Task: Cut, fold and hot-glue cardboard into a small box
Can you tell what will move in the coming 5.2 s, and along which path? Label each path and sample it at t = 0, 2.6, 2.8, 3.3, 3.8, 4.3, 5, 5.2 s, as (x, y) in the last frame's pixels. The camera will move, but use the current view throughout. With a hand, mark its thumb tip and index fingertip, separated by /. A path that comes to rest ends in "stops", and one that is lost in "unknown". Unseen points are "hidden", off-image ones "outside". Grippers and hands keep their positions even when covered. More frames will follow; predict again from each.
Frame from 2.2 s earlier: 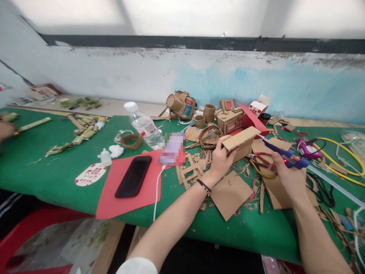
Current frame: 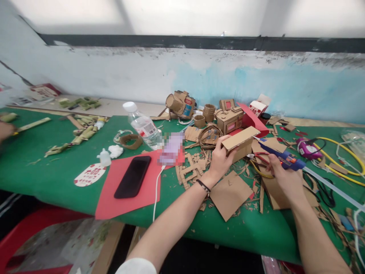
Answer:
blue hot glue gun: (283, 158) (280, 159) (284, 159) (282, 158) (284, 157) (284, 158) (290, 154) (290, 154)
right hand: (268, 154)/(269, 170) (265, 157)/(268, 170) (270, 156)/(266, 164) (271, 155)/(270, 172) (272, 154)/(271, 169) (273, 154)/(267, 164) (278, 150)/(276, 167) (279, 150)/(274, 164)

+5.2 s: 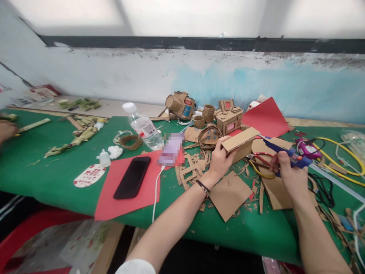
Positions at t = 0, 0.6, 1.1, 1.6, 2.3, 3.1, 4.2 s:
folded cardboard box: (241, 142) (240, 143) (241, 143) (242, 142) (250, 145) (251, 139) (265, 145)
blue hot glue gun: (290, 155) (290, 155) (292, 154) (291, 151) (312, 153) (303, 148) hidden
left hand: (236, 149)/(234, 142) (236, 148)/(234, 141) (236, 148)/(234, 142) (240, 149)/(235, 142) (238, 156)/(241, 148) (236, 149)/(236, 145) (248, 161)/(250, 150)
right hand: (278, 150)/(273, 164) (277, 150)/(274, 167) (280, 148)/(276, 166) (285, 146)/(274, 153) (325, 154)/(292, 151) (293, 146)/(284, 148) unknown

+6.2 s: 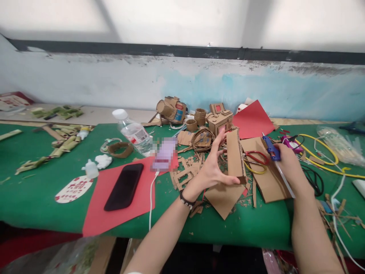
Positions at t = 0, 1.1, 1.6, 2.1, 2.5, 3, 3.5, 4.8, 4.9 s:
left hand: (240, 189)/(224, 130) (245, 194)/(231, 136) (244, 195)/(235, 142) (242, 192)/(233, 144) (243, 191)/(233, 145) (243, 189)/(235, 146) (242, 189)/(236, 147) (242, 188)/(234, 143) (242, 188)/(233, 143)
right hand: (271, 154)/(270, 146) (246, 188)/(243, 151) (243, 188)/(246, 152) unknown

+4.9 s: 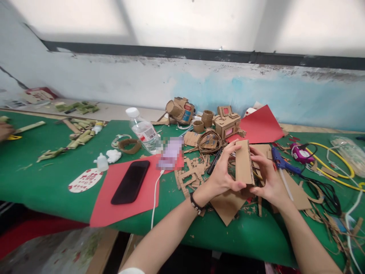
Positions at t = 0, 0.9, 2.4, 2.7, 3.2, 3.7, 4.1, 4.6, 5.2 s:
folded cardboard box: (244, 164) (245, 166) (243, 169) (243, 169) (244, 168) (244, 169) (243, 169) (244, 174) (248, 177)
left hand: (249, 195)/(241, 147) (250, 200)/(242, 149) (245, 198)/(242, 153) (244, 197)/(242, 154) (247, 197)/(244, 150) (244, 197)/(243, 153) (245, 198)/(243, 150) (245, 201)/(244, 147) (246, 206)/(247, 151)
right hand: (248, 192)/(250, 159) (248, 193)/(247, 160) (242, 194)/(245, 153) (241, 193)/(244, 153) (244, 192)/(247, 151) (242, 193)/(245, 153) (240, 193)/(248, 151) (258, 201)/(248, 151) (252, 182)/(248, 151)

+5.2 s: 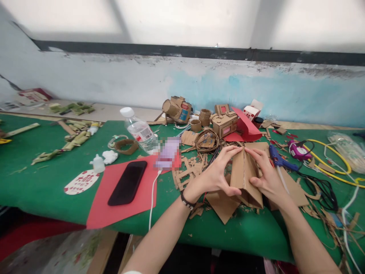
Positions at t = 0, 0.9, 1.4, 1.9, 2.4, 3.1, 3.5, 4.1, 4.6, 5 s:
folded cardboard box: (245, 175) (246, 176) (246, 175) (237, 167) (247, 161) (241, 167) (243, 170) (243, 166) (244, 165) (239, 164)
left hand: (243, 205)/(244, 149) (244, 206)/(245, 149) (246, 201)/(245, 148) (225, 151)/(228, 140) (232, 149)/(232, 142) (234, 151)/(232, 144) (235, 155)/(236, 147) (241, 173)/(245, 160) (247, 177)/(245, 156) (238, 166)/(240, 162)
right hand: (249, 181)/(245, 149) (250, 179)/(247, 148) (252, 176)/(247, 148) (246, 183)/(240, 155) (255, 162)/(250, 151) (247, 177)/(243, 154) (249, 179)/(248, 153) (251, 180)/(253, 163) (252, 177)/(255, 161) (247, 174)/(248, 163)

